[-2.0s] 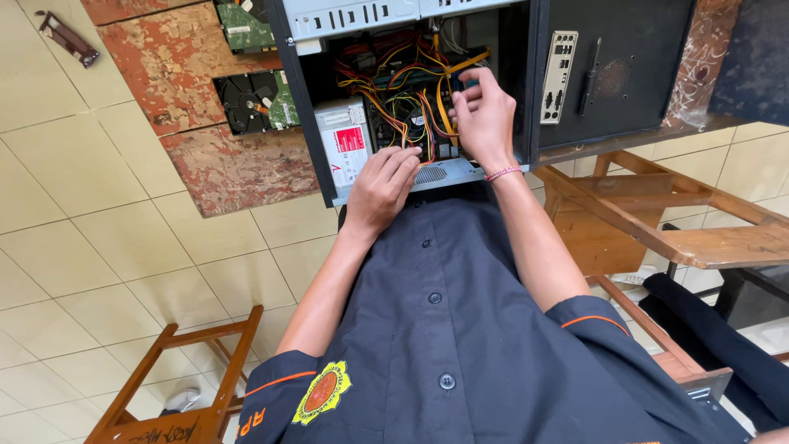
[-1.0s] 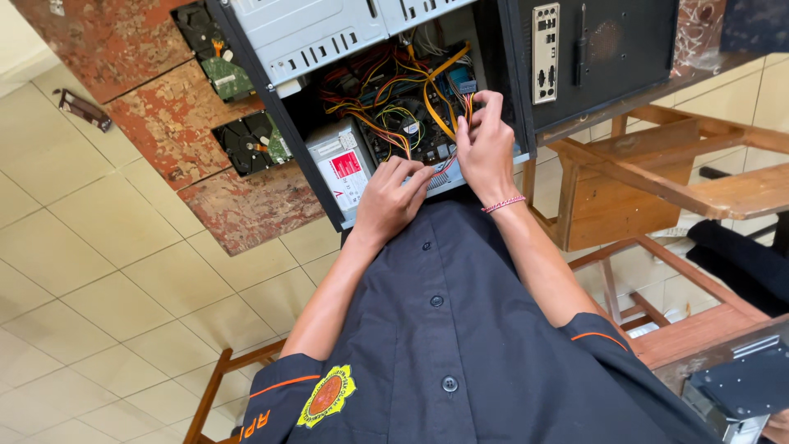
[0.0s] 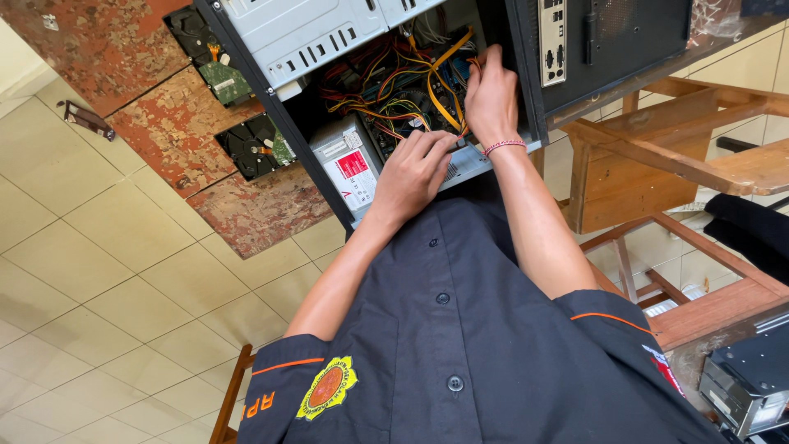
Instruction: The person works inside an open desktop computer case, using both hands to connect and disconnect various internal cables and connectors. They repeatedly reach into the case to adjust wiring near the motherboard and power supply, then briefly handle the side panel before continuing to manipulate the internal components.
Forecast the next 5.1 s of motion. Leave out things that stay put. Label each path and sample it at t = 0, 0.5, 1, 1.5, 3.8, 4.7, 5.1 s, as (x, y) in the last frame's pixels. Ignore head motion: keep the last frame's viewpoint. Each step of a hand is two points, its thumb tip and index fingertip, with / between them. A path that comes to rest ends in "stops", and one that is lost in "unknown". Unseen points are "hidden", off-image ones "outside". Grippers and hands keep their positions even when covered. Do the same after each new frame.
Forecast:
red, yellow and black power cable with black connector: (472, 69) (474, 64) (464, 65) (459, 68) hidden (460, 97) (461, 102)
left hand: (448, 154)/(454, 139) (426, 160)/(430, 144) (402, 158)/(405, 146) (402, 156)/(406, 146) unknown
right hand: (477, 64)/(480, 64) (476, 60)/(476, 66) (463, 54)/(463, 58) (461, 59)/(459, 62) (475, 82)/(468, 72) (478, 69)/(474, 63) (484, 72)/(479, 62)

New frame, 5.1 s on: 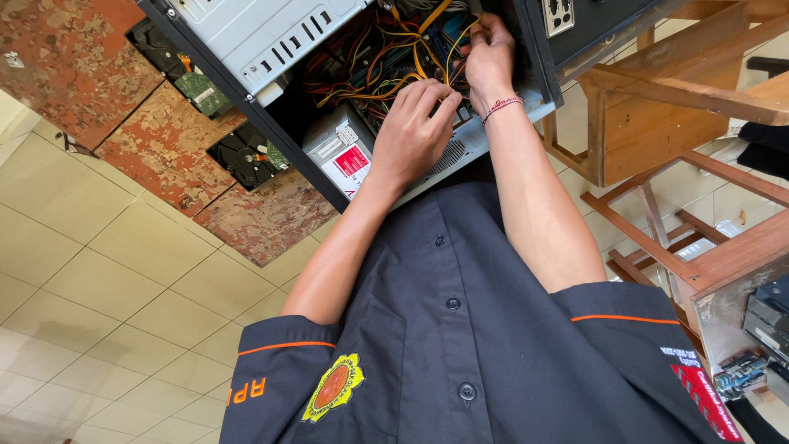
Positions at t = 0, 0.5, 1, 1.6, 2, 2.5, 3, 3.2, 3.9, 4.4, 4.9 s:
red, yellow and black power cable with black connector: (456, 69) (449, 79) (420, 60) (414, 63) (415, 63) (420, 65) (424, 63) (422, 63) (421, 63) (429, 109) (429, 109)
thin gray and brown wires with small black plug: hidden hidden hidden hidden (477, 80) (475, 76) (477, 101) (481, 102) (480, 103) (480, 78) (482, 75)
left hand: (448, 105)/(455, 99) (424, 96)/(422, 101) (413, 92)/(413, 90) (411, 93)/(413, 89) (414, 93)/(414, 90) (415, 97)/(416, 94) (414, 97)/(416, 93) (413, 96)/(415, 94) (410, 95)/(413, 92) (413, 156)/(413, 156) (401, 138)/(398, 148)
right hand: (477, 28)/(470, 18) (461, 42)/(465, 21) (523, 68)/(499, 47) (522, 68)/(502, 58) (497, 122)/(476, 124) (496, 106)/(481, 106) (504, 101)/(475, 107) (509, 100)/(479, 115) (496, 92)/(476, 114) (500, 108)/(480, 110) (516, 106)/(498, 100)

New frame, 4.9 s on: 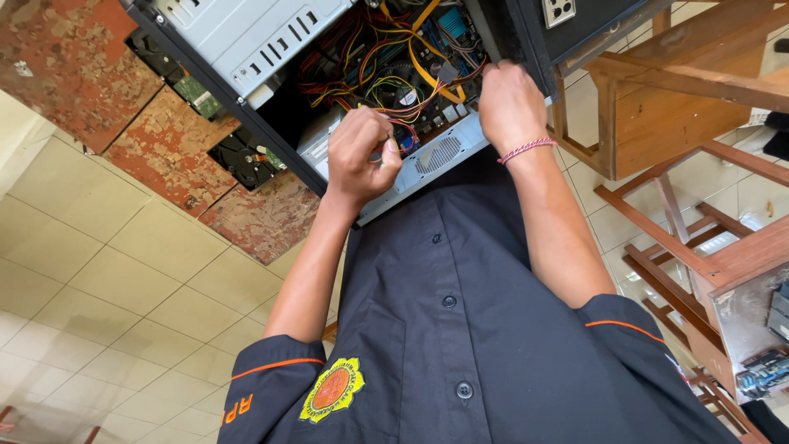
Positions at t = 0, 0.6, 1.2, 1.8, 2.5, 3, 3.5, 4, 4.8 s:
thin gray and brown wires with small black plug: (477, 69) (474, 65) (474, 63) (476, 63) (478, 59) (474, 58) (472, 54) (473, 55) (472, 63)
left hand: (388, 137)/(386, 147) (394, 128)/(391, 141) (379, 125)/(378, 137) (371, 126)/(368, 132) (366, 127)/(361, 132) (366, 128)/(362, 133) (368, 129)/(364, 136) (369, 127)/(364, 134) (379, 124)/(375, 134)
right hand: (512, 100)/(494, 95) (510, 91)/(493, 69) (491, 49)/(483, 57) (496, 52)/(495, 64) (490, 47)/(489, 55) (489, 51)/(487, 47) (494, 45)/(492, 48) (489, 45)/(488, 43) (487, 62)/(501, 61)

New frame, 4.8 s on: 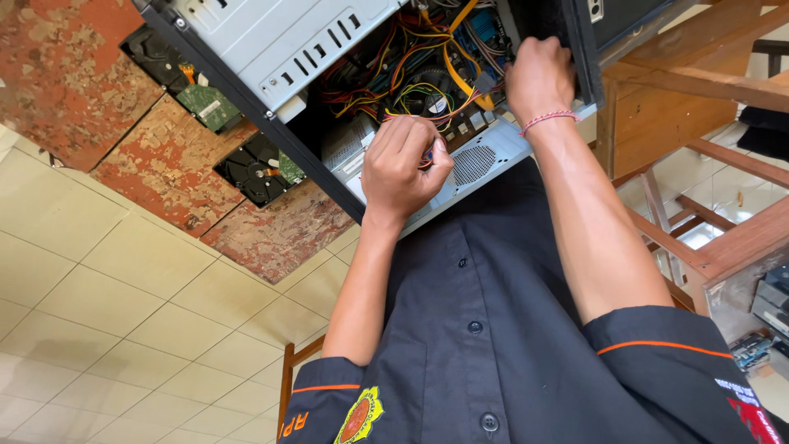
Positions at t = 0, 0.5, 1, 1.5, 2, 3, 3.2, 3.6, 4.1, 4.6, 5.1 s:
thin gray and brown wires with small black plug: (501, 67) (511, 72) (504, 60) (507, 62) (512, 69) (504, 60) (504, 61) (504, 60) (511, 70) (522, 58) (530, 52)
left hand: (435, 138)/(430, 148) (440, 137)/(436, 148) (443, 134)/(437, 145) (440, 133)/(436, 142) (435, 133)/(434, 141) (436, 128)/(430, 136) (438, 127)/(431, 136) (435, 127)/(430, 135) (434, 128)/(431, 135) (454, 111)/(464, 97) (519, 91)/(517, 74)
right hand: (518, 65)/(532, 64) (536, 102)/(529, 97) (518, 64)/(514, 54) (540, 58)/(512, 60) (537, 56)/(533, 57) (523, 50)/(523, 50) (522, 50)/(521, 51) (522, 50)/(522, 47) (538, 87)/(528, 77) (530, 85)/(529, 82) (529, 84)/(529, 64)

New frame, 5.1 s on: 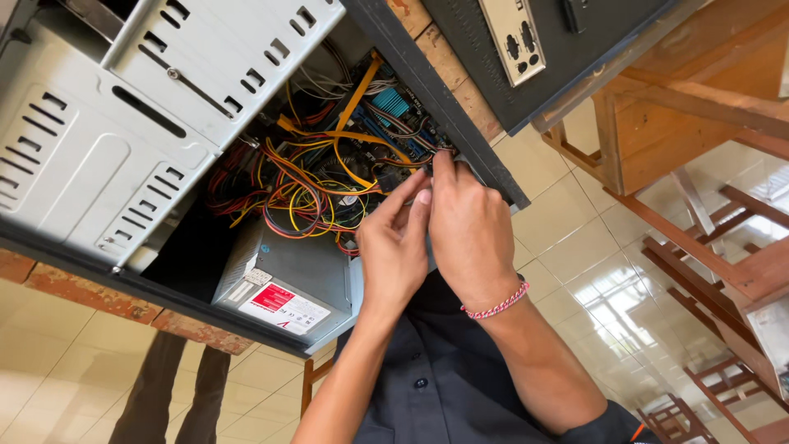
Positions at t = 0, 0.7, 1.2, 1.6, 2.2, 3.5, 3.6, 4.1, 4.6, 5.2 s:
left hand: (422, 196)/(422, 173) (441, 181)/(439, 168) (425, 165)/(430, 155) (421, 170)/(427, 162) (412, 174)/(431, 147) (373, 295)/(376, 287) stops
right hand: (435, 186)/(433, 162) (457, 204)/(440, 189) (438, 209)/(438, 165) (418, 214)/(428, 171) (415, 198)/(428, 155) (435, 183)/(437, 149) (436, 180)/(438, 153) (447, 173)/(438, 160) (451, 166)/(432, 144) (448, 138)/(444, 149)

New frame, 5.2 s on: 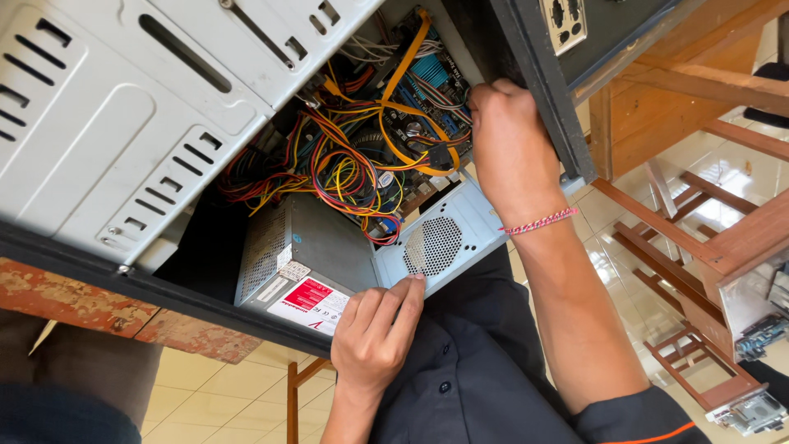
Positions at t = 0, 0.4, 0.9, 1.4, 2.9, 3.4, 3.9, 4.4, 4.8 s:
thin gray and brown wires with small black plug: (464, 113) (456, 108) (461, 112) (453, 110) (462, 108) (475, 127) (492, 119) stops
left hand: (418, 286)/(420, 278) (418, 287)/(421, 280) (426, 284)/(426, 280) (425, 286)/(426, 278) (472, 137)/(463, 135) (479, 146)/(478, 143) (494, 133)/(493, 125) (497, 137)/(508, 126) (496, 133)/(505, 120)
right hand: (490, 114)/(483, 127) (508, 117)/(480, 96) (493, 136)/(477, 100) (505, 114)/(483, 110) (500, 214)/(493, 219) (486, 216)/(482, 215) (507, 188)/(494, 178) (508, 185)/(491, 178) (511, 182)/(493, 175)

